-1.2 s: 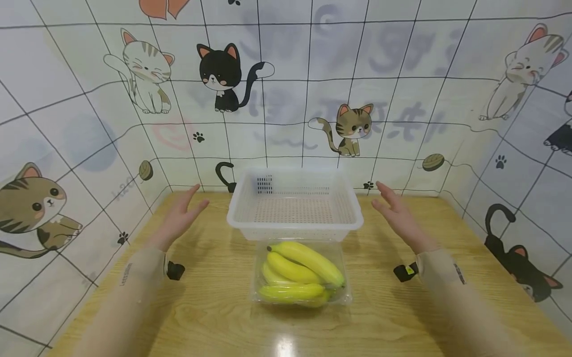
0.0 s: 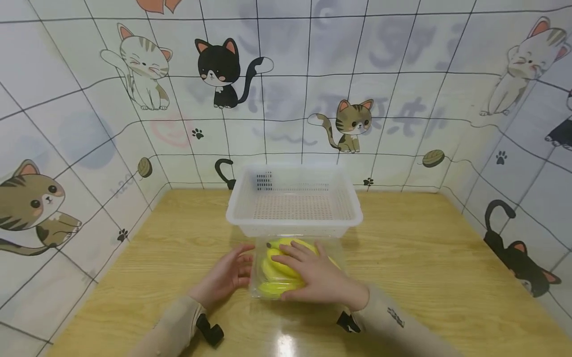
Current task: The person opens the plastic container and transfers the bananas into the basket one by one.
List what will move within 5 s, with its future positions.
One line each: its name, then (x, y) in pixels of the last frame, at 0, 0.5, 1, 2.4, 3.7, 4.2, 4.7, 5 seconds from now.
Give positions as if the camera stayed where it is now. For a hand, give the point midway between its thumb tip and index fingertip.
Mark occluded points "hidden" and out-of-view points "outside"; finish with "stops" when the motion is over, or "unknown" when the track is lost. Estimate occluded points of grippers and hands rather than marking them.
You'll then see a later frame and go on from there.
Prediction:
left hand: (253, 248) (258, 255) (256, 264) (255, 277) stops

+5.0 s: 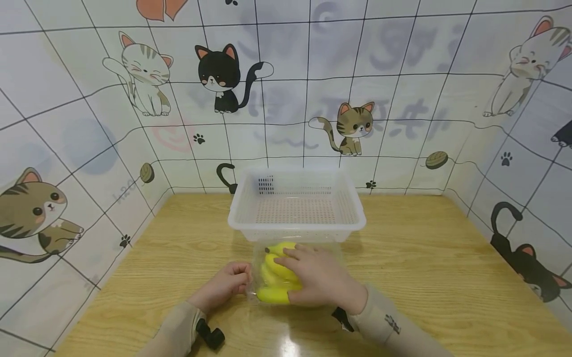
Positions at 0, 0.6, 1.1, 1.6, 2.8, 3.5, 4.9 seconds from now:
clear plastic clamshell container: (298, 276) (298, 277) (298, 278) (298, 279) (297, 285) (292, 293) (284, 306)
right hand: (286, 277) (287, 271) (298, 251) (305, 242) (310, 230) (317, 220) (348, 226)

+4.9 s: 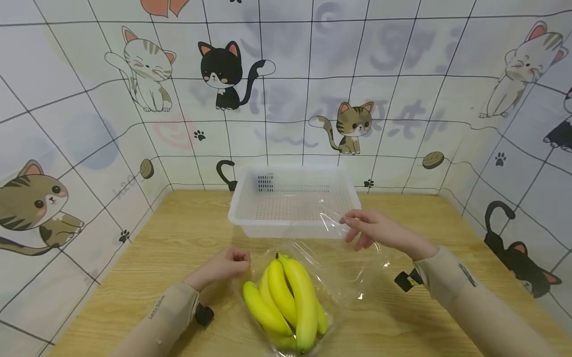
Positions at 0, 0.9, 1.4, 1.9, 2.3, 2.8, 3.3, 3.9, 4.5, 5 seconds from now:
clear plastic clamshell container: (284, 300) (274, 296) (265, 291) (266, 289) (266, 285) stops
yellow banana: (305, 298) (305, 298) (305, 298) (305, 298) (305, 298) (305, 298) (305, 298) (305, 298) (305, 298) (284, 279)
left hand: (249, 270) (258, 252) (258, 246) (257, 244) (256, 243) (255, 240) (250, 240) (241, 255) stops
right hand: (348, 222) (367, 251) (371, 272) (372, 282) (369, 282) (369, 282) (370, 281) (352, 266) (303, 278) (285, 294)

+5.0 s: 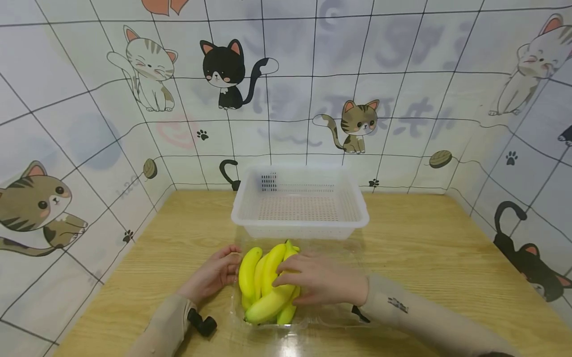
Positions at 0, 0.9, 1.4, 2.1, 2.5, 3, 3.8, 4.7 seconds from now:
yellow banana: (284, 289) (283, 288) (284, 287) (284, 286) (285, 283) (284, 280) (284, 270) (285, 259)
right hand: (287, 296) (283, 297) (282, 298) (282, 296) (282, 294) (283, 289) (284, 277) (285, 265)

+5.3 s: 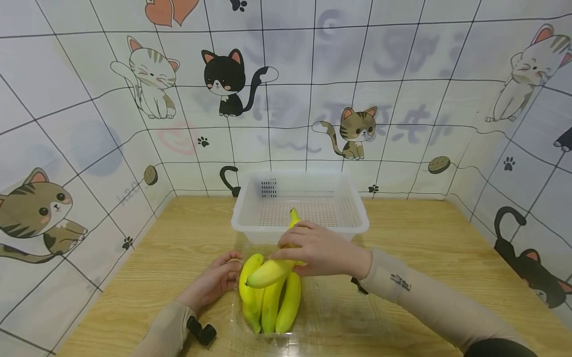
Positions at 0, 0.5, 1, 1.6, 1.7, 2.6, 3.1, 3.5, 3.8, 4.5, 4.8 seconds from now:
yellow banana: (287, 257) (289, 251) (292, 243) (298, 228) (299, 224) (308, 213) (310, 210) (311, 209) (313, 209) (317, 208) (318, 208)
right hand: (286, 265) (288, 259) (290, 250) (296, 235) (297, 231) (306, 219) (308, 217) (310, 215) (311, 214) (315, 214) (316, 214)

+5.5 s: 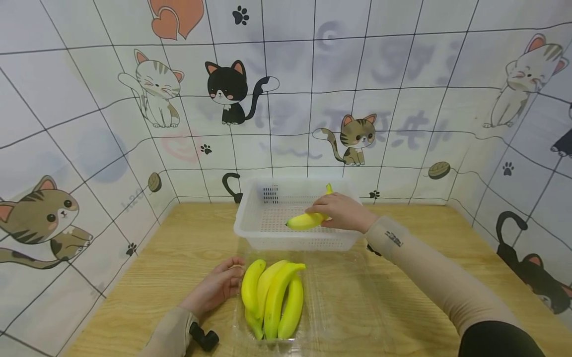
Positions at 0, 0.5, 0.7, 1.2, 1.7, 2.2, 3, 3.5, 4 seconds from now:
yellow banana: (320, 214) (322, 215) (323, 216) (324, 217) (325, 218) (325, 221) (328, 226) (330, 229) (331, 230)
right hand: (319, 219) (320, 220) (321, 221) (322, 223) (322, 224) (322, 225) (322, 229) stops

